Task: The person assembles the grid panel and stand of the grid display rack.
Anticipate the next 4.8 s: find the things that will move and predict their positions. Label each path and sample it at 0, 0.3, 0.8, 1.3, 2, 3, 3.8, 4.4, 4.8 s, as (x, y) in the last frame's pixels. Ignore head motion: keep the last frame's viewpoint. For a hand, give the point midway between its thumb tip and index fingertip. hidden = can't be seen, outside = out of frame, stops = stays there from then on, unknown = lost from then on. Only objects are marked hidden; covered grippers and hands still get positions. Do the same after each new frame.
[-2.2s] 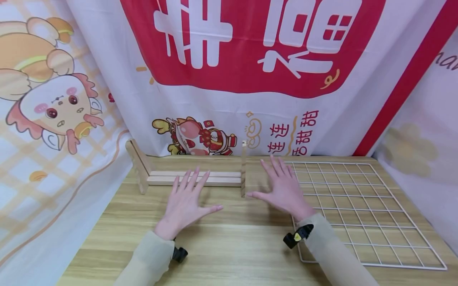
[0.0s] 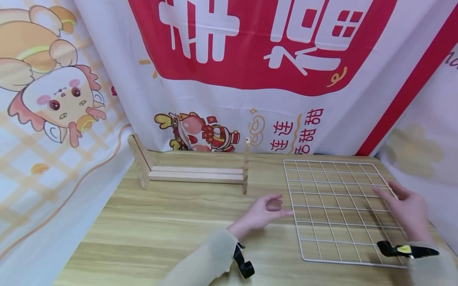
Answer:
white wire grid panel: (348, 203) (348, 203) (349, 203) (347, 204) (337, 200) (337, 198) (337, 190) (337, 182) (337, 179)
left hand: (282, 203) (289, 209) (293, 212) (291, 212) (286, 210) (276, 203) (272, 191) (268, 182) (266, 181)
right hand: (378, 185) (389, 193) (394, 200) (392, 202) (385, 201) (387, 201) (395, 189) (399, 179) (402, 174)

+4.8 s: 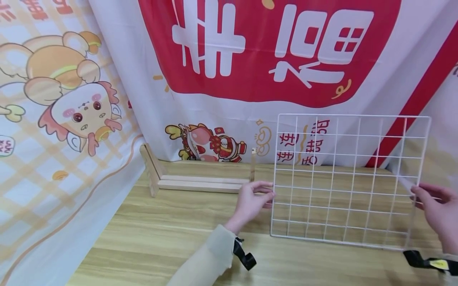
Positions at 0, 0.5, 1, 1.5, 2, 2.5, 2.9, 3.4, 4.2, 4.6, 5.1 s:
left hand: (271, 189) (269, 188) (267, 189) (269, 185) (269, 185) (269, 186) (269, 186) (269, 186) (269, 185) (269, 185) (255, 186)
right hand: (411, 185) (412, 182) (411, 182) (416, 180) (432, 169) (399, 170) (376, 170) (359, 165) stops

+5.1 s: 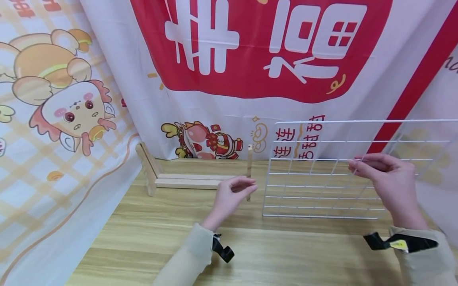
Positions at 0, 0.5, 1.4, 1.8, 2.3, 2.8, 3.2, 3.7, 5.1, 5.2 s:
white wire grid panel: (335, 185) (335, 186) (344, 190) stops
wooden rack stand: (200, 181) (200, 181) (200, 181) (200, 181) (200, 181) (201, 180) (206, 183) (214, 186) (261, 197) (264, 198)
left hand: (252, 183) (214, 180) (153, 169) (140, 165) (141, 154) (143, 148) (148, 153) (155, 156) (203, 163) (205, 164)

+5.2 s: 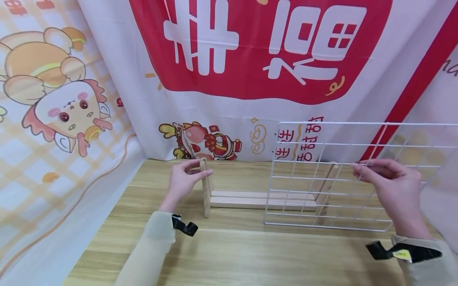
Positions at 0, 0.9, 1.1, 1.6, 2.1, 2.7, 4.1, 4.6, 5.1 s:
white wire grid panel: (343, 192) (343, 192) (344, 191) (343, 191) (344, 189) (341, 172) (320, 147) (315, 140) (312, 127)
wooden rack stand: (263, 200) (280, 203) stops
left hand: (204, 165) (221, 167) stops
right hand: (355, 164) (355, 163) (356, 164) (355, 163) (356, 159) (358, 141) (330, 103) (325, 95) (322, 81)

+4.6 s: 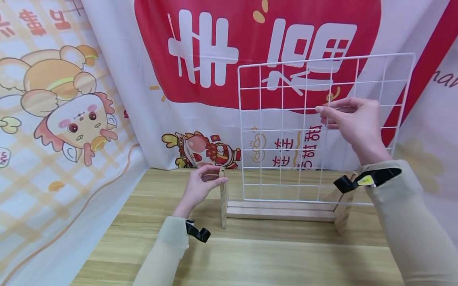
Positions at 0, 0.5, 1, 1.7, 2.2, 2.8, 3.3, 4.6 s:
white wire grid panel: (312, 147) (309, 135) (306, 128) (301, 119) (298, 116) (293, 115) (291, 116) (294, 125)
right hand: (320, 105) (317, 92) (314, 84) (310, 73) (308, 71) (303, 71) (301, 73) (305, 80)

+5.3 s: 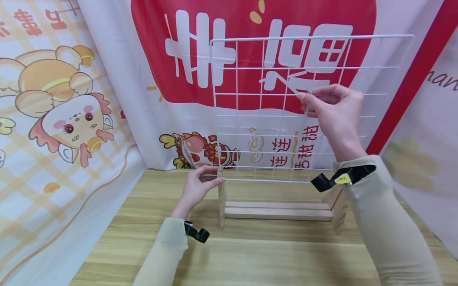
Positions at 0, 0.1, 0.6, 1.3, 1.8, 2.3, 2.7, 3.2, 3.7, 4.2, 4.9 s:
white wire grid panel: (292, 133) (291, 135) (289, 141) (289, 151) (289, 156) (291, 159) stops
left hand: (218, 173) (218, 173) (218, 173) (217, 167) (215, 143) (216, 144) stops
right hand: (302, 90) (302, 92) (299, 99) (296, 113) (295, 121) (295, 126) (315, 136) (358, 155) (363, 148) (359, 144) (360, 145)

